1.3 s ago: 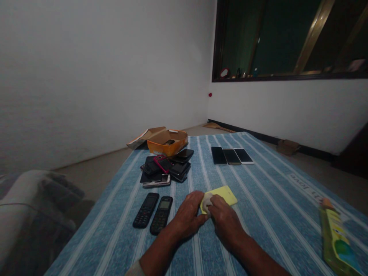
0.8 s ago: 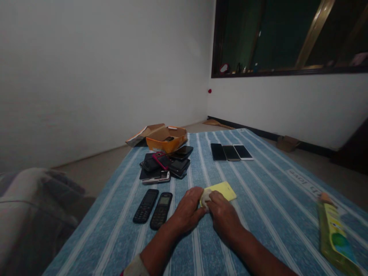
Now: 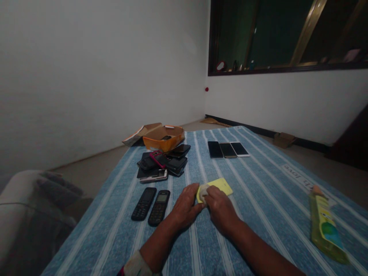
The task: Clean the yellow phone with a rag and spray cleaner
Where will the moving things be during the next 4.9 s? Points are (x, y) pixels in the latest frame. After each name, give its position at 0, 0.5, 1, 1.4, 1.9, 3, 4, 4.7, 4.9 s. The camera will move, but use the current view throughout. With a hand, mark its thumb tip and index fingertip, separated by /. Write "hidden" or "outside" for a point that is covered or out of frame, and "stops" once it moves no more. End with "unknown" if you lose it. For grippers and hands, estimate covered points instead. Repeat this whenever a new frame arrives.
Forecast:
crumpled grey-white rag: (204, 192) (209, 185) (208, 184) (220, 181) (213, 184) (209, 185) (214, 178) (219, 178) (218, 180)
right hand: (208, 200)/(203, 201) (210, 189)/(207, 190) (210, 189)/(207, 191) (221, 184)/(218, 185) (214, 190)/(211, 192) (211, 191)/(209, 192) (216, 183)/(214, 184) (222, 182)/(218, 183) (220, 184)/(217, 186)

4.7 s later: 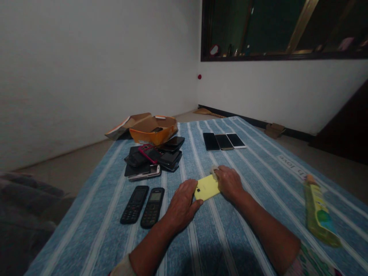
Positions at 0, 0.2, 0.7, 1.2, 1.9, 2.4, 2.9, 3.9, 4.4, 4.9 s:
crumpled grey-white rag: (215, 172) (214, 174) (215, 173) (218, 172) (214, 171) (212, 173) (223, 169) (219, 171) stops
left hand: (200, 201)/(202, 188) (200, 202)/(201, 186) (199, 201)/(197, 177) (199, 201)/(196, 176) (199, 200)/(202, 178) (200, 200)/(206, 179) (201, 200)/(204, 179) (204, 204)/(204, 182) stops
right hand: (218, 176)/(214, 177) (216, 178)/(213, 180) (217, 178)/(214, 179) (221, 175)/(216, 176) (216, 174)/(213, 174) (215, 174)/(213, 176) (227, 171)/(222, 171) (224, 173)/(219, 173) stops

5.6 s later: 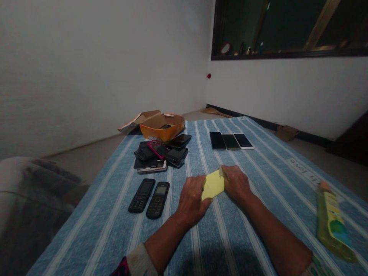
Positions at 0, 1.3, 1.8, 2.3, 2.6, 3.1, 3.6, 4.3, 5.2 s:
yellow smartphone: (214, 184) (213, 183) (213, 183) (213, 183) (212, 184) (214, 183) (212, 185) (211, 185) (203, 189)
crumpled grey-white rag: (223, 172) (226, 179) (223, 175) (223, 175) (222, 176) (226, 170) (209, 179) (215, 175) (214, 181)
left hand: (208, 198)/(209, 180) (208, 196)/(207, 179) (208, 197)/(208, 181) (209, 197)/(208, 183) (208, 197)/(208, 183) (208, 197)/(208, 184) (209, 196)/(208, 184) (208, 197)/(205, 179) (209, 191)/(204, 176)
right hand: (226, 175)/(221, 170) (230, 181)/(227, 182) (224, 180)/(222, 177) (223, 180)/(221, 176) (221, 180)/(219, 175) (231, 173)/(224, 169) (214, 184)/(206, 181) (216, 184)/(209, 181) (217, 183)/(215, 174)

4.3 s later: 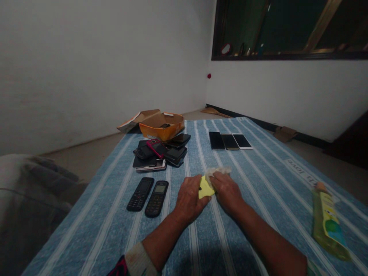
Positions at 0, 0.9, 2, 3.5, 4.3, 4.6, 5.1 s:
yellow smartphone: (209, 185) (201, 188) (215, 182) stops
crumpled grey-white rag: (214, 175) (212, 180) (205, 185) (202, 184) stops
yellow spray cleaner bottle with orange cap: (328, 222) (328, 222) (328, 222) (324, 216) (255, 218) (250, 216) (251, 218)
left hand: (207, 196)/(204, 178) (207, 190)/(203, 175) (213, 198)/(207, 178) (199, 190)/(203, 182) (202, 192)/(205, 183) (204, 192)/(207, 184) (205, 192)/(206, 187)
right hand: (214, 183)/(207, 180) (216, 182)/(214, 173) (209, 186)/(204, 183) (302, 179)/(313, 173) (225, 187)/(219, 168) (221, 188)/(214, 177) (222, 186)/(215, 176)

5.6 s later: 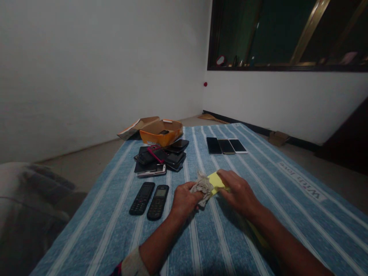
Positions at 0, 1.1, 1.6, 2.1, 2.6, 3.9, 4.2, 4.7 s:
crumpled grey-white rag: (202, 189) (203, 189) (199, 184) (199, 182) (200, 183) (201, 184) (206, 190) (204, 193)
yellow spray cleaner bottle with orange cap: (246, 214) (250, 211) (250, 214) (270, 195) (242, 210) hidden (322, 224) (322, 224)
right hand: (221, 187)/(214, 176) (226, 177)/(223, 161) (227, 190)/(226, 169) (249, 172)/(268, 150) (223, 186)/(222, 170) unknown

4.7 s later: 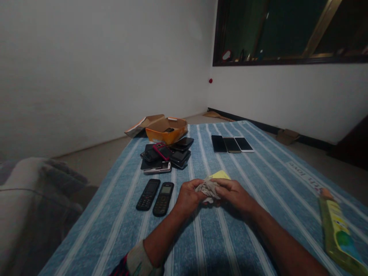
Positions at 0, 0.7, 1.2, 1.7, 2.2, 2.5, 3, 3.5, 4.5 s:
yellow smartphone: (217, 179) (217, 179) (214, 185) (214, 186) (215, 184) (215, 184) (212, 187) (214, 185) (215, 185)
crumpled grey-white rag: (209, 191) (209, 189) (228, 172) (217, 182) (203, 188) (202, 189) (211, 183) (206, 190) (206, 192)
left hand: (212, 195)/(212, 188) (211, 198)/(208, 184) (204, 191)/(203, 182) (206, 202)/(206, 187) (204, 201)/(203, 180) stops
right hand: (213, 189)/(205, 184) (208, 191)/(205, 187) (228, 174)/(222, 172) (219, 192)/(213, 187) (204, 197)/(199, 197) (204, 196)/(202, 197) (213, 185)/(205, 185) (205, 198)/(202, 199) (207, 198)/(204, 200)

